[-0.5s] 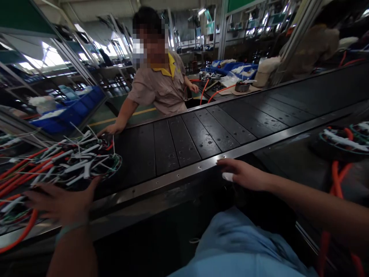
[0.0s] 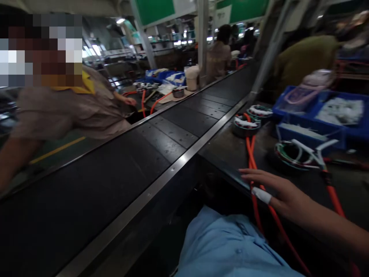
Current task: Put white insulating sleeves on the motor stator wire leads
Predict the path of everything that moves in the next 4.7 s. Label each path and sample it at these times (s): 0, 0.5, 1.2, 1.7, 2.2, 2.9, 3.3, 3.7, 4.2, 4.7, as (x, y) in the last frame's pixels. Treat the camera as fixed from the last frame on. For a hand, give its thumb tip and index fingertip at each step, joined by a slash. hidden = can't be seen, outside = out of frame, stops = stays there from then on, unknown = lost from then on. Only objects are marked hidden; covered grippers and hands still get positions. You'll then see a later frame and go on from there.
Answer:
motor stator with orange cable and white sleeves: (295, 158) (295, 158) (285, 159) (289, 159) (290, 159) (314, 162) (314, 162) (308, 162) stops
white zip tie: hidden hidden hidden hidden hidden (326, 199) (327, 197) (305, 178) (310, 181) (317, 175)
right hand: (255, 192)/(240, 180) (324, 190)/(330, 176) (317, 192)/(306, 176) outside unknown

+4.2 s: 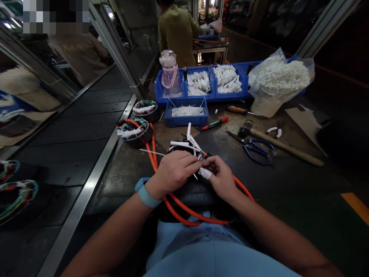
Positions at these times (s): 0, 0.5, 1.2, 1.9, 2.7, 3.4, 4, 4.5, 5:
white zip tie: (196, 174) (198, 163) hidden hidden hidden hidden hidden hidden hidden
left hand: (195, 165)/(203, 164) (192, 160)/(197, 159) (195, 165)/(204, 165) (196, 173)/(193, 165) (173, 173)/(177, 165) (195, 172)/(195, 154) (184, 174)/(187, 166) (186, 176)/(187, 157) (185, 176)/(184, 158)
right hand: (199, 172)/(205, 166) (199, 172)/(206, 167) (200, 172)/(205, 168) (197, 160)/(196, 167) (267, 241)/(255, 220) (208, 126)/(201, 121) (204, 178)/(197, 170) (202, 178)/(191, 172) (201, 176)/(188, 173)

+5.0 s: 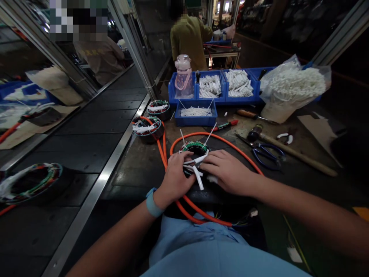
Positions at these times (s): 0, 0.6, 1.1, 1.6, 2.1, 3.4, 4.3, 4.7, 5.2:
left hand: (193, 171)/(194, 154) (200, 175)/(199, 157) (202, 174)/(198, 155) (202, 174)/(198, 161) (201, 181)/(200, 156) (197, 167)/(197, 154) (201, 171)/(198, 169) (200, 164)/(202, 162) (200, 163)/(202, 159)
right hand: (209, 173)/(197, 169) (208, 165)/(196, 160) (207, 165)/(198, 167) (207, 165)/(201, 163) (210, 160)/(203, 155) (214, 183)/(203, 174) (204, 159)/(200, 163) (241, 94)/(237, 93) (247, 86)/(245, 89)

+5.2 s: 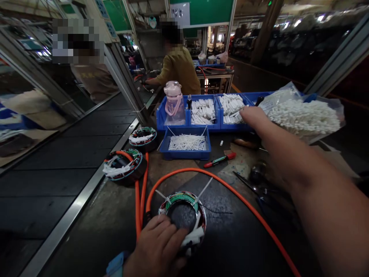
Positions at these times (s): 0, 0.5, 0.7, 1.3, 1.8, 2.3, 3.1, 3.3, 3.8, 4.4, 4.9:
motor stator with orange cable and white sleeves: (182, 220) (186, 227) (183, 226) (185, 225) (181, 232) (186, 225) (192, 234) stops
white insulating sleeve: hidden (223, 263) (215, 246) (187, 263) (188, 250) (190, 253) (190, 261) (191, 260) (190, 260) (193, 264) hidden
left hand: (184, 255)/(189, 235) outside/(190, 228) (196, 269)/(189, 233) (187, 260)/(189, 232) (194, 263)/(191, 244) (194, 270)/(188, 257) (201, 263)/(203, 248) (199, 263)/(200, 250) (199, 263)/(200, 250) (194, 275)/(204, 235) (197, 261)/(201, 228)
right hand: (245, 114)/(243, 117) (235, 259)/(232, 248) (227, 250)/(226, 241) outside/(184, 271) (205, 250)/(188, 244) (206, 249)/(197, 251) (212, 238)/(207, 236) (214, 227)/(211, 235) (213, 234)/(207, 247) (216, 236)/(206, 245) (208, 274)/(204, 257)

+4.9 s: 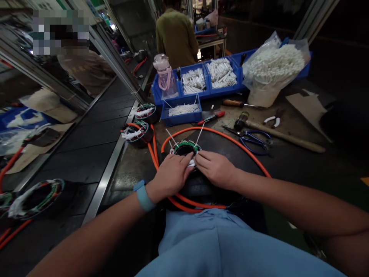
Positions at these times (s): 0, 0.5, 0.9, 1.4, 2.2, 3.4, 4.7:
white zip tie: hidden hidden hidden hidden (213, 183) (202, 166) hidden
right hand: (197, 171)/(196, 169) (202, 150)/(199, 150) (270, 74)/(265, 75) (280, 62)/(276, 54) (242, 213)/(236, 212) (201, 176)/(208, 167) (190, 153)/(195, 156)

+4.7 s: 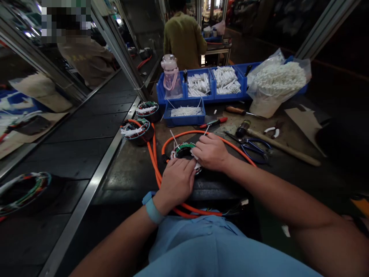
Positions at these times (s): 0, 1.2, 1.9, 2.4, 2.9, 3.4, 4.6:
motor stator with orange cable and white sleeves: (186, 158) (191, 158) (194, 157) (194, 158) (194, 159) (195, 160) (191, 159)
white zip tie: hidden hidden hidden hidden (220, 191) (211, 180) (196, 151)
left hand: (196, 172)/(198, 164) (194, 172)/(198, 154) (199, 173)/(200, 155) (198, 173)/(200, 157) (199, 173)/(200, 155) (200, 171)/(197, 149) (200, 173)/(198, 170)
right hand: (194, 156)/(198, 159) (236, 113)/(235, 109) (277, 82)/(282, 79) (293, 67)/(296, 65) (256, 231)/(247, 233) (228, 200)/(220, 200) (200, 163)/(205, 166)

